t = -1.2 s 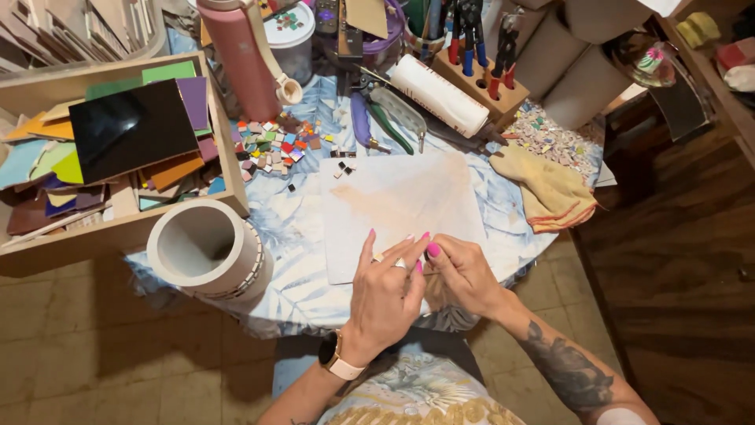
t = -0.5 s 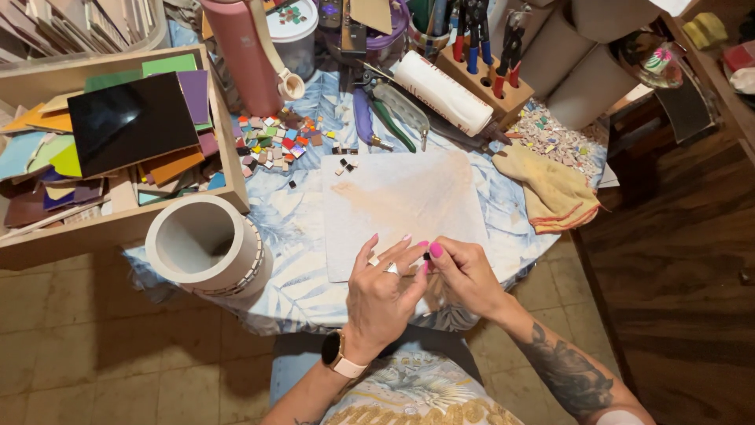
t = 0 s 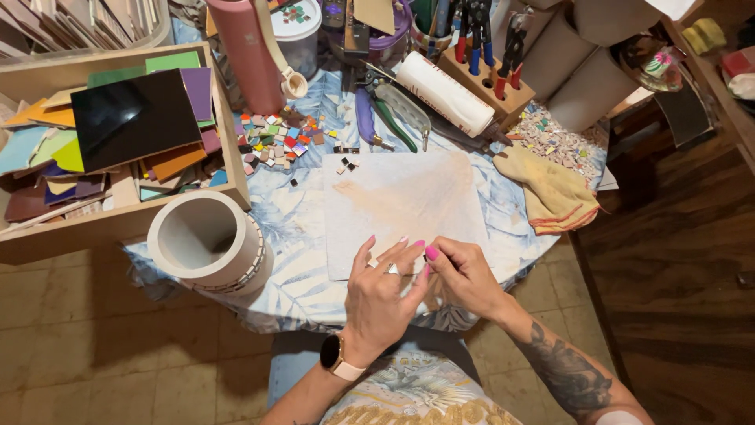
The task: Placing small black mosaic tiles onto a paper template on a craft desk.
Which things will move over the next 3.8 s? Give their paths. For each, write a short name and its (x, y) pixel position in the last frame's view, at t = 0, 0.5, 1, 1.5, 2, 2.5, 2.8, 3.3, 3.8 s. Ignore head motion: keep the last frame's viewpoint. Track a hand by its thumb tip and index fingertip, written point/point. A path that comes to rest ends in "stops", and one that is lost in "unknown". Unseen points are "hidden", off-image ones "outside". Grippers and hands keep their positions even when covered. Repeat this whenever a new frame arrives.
small black mosaic tile: (426, 257) hidden hidden hidden hidden (435, 243) (433, 244) (428, 248) hidden
left hand: (427, 269)/(423, 248) (426, 300)/(404, 251) (424, 304)/(400, 252) (430, 313)/(403, 250) (429, 314)/(404, 252) (424, 263)/(423, 229) (427, 260)/(431, 240) (421, 259)/(425, 241) (414, 264)/(416, 236)
right hand: (428, 250)/(439, 272) (456, 261)/(467, 261) (345, 192)/(356, 196) (447, 248)/(461, 251) (428, 237)/(441, 240) (441, 236)/(447, 260) (437, 237)/(443, 263) (439, 242)/(430, 263) (418, 247)/(419, 263)

